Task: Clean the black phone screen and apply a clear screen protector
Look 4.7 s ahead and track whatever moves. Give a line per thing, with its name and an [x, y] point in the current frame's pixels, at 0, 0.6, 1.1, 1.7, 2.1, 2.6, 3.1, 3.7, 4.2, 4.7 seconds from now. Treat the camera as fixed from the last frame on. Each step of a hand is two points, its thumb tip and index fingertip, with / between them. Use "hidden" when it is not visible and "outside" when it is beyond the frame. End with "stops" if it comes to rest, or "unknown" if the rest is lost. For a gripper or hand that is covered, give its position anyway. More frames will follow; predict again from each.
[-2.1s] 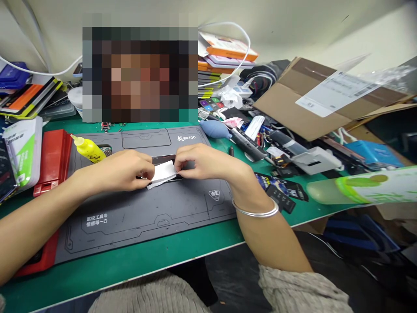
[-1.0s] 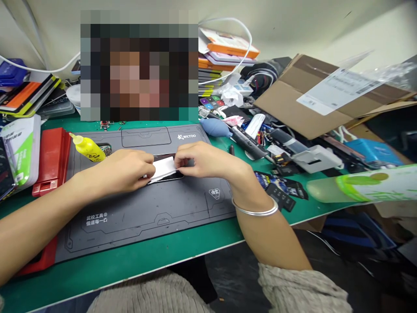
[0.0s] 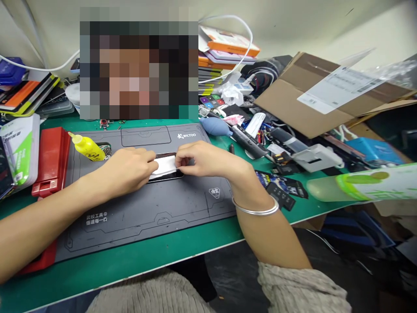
left hand: [150, 170]/[144, 174] [148, 169]/[141, 176] [148, 173]/[143, 179] [145, 177]/[142, 178] [144, 175]/[143, 177] [148, 186]/[145, 185] [147, 185]/[142, 184] [147, 184]/[141, 184] [147, 181]/[144, 182] [146, 171]/[144, 171]

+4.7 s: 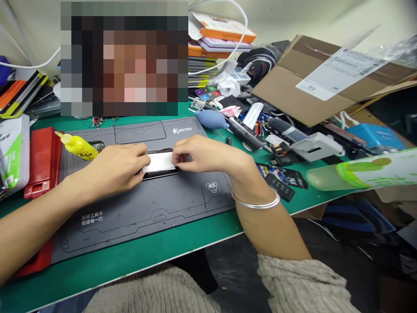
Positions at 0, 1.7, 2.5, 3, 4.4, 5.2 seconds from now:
white cleaning wipe: [160, 162] [152, 162] [171, 161] stops
yellow squeeze bottle: [79, 147] [79, 147] [80, 151] [88, 148] [111, 163] [109, 161]
left hand: [140, 170]/[139, 169] [43, 105]/outside [91, 163]/[89, 149] [94, 161]/[87, 140] [104, 166]/[109, 160] [100, 162]/[106, 159]
right hand: [181, 163]/[179, 168] [154, 169]/[153, 169] [171, 166]/[163, 164] stops

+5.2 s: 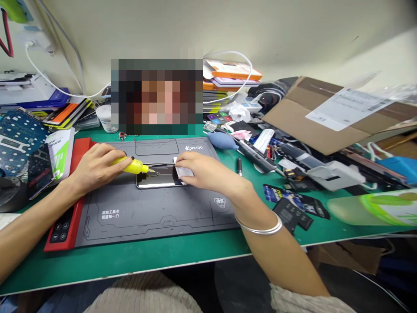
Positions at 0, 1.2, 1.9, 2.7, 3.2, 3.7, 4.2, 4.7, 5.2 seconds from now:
yellow squeeze bottle: [132, 166] [129, 160] [116, 147] [110, 147] stops
left hand: [125, 166]/[130, 165] [122, 162]/[126, 155] [119, 156]/[113, 142] [116, 154]/[104, 135] [129, 168]/[126, 155] [138, 188]/[142, 164] [139, 187]/[142, 169] stops

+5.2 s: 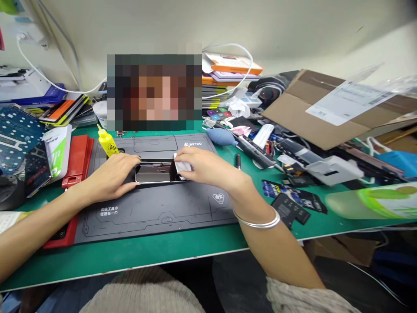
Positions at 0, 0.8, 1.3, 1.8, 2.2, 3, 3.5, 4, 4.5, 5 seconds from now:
white cleaning wipe: [182, 167] [183, 167] [183, 168] [182, 167] [182, 168] [185, 168] [186, 168] [183, 169] [184, 167] [186, 175]
right hand: [182, 171]/[175, 168] [183, 172]/[176, 170] [183, 182]/[174, 165] [183, 178]/[172, 161] [182, 181]/[172, 163] [185, 182]/[176, 161] [184, 182]/[176, 162] [184, 181]/[174, 163] [183, 175]/[177, 162] [184, 169]/[185, 172]

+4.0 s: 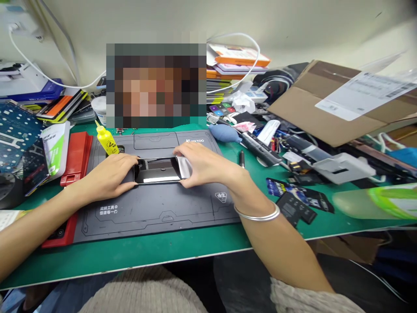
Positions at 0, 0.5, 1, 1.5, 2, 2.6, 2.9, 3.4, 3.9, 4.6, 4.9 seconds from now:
white cleaning wipe: [184, 167] [185, 165] [187, 173] [187, 171] [186, 172] [183, 168] [183, 167] [179, 165] [166, 167] [183, 170] [173, 163]
right hand: [185, 179]/[174, 160] [184, 173]/[177, 159] [185, 167]/[186, 170] [189, 159]/[189, 162] [189, 163]/[191, 167] [186, 156]/[182, 157] [185, 169]/[180, 166] [182, 173]/[174, 166] [170, 187]/[159, 167] [185, 180]/[175, 164] [168, 207]/[166, 170]

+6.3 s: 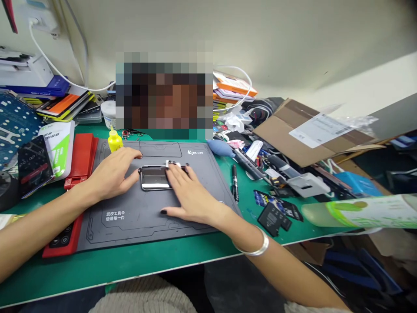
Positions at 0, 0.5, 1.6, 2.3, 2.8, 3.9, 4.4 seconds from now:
white cleaning wipe: [173, 167] [170, 179] [168, 181] [161, 182] [160, 177] [146, 184] [148, 175]
right hand: [160, 212]/[164, 171] [168, 204]/[160, 177] [167, 173]/[172, 179] [161, 179]/[159, 181] [157, 179]/[153, 179] [155, 190]/[141, 188] [154, 191]/[144, 180]

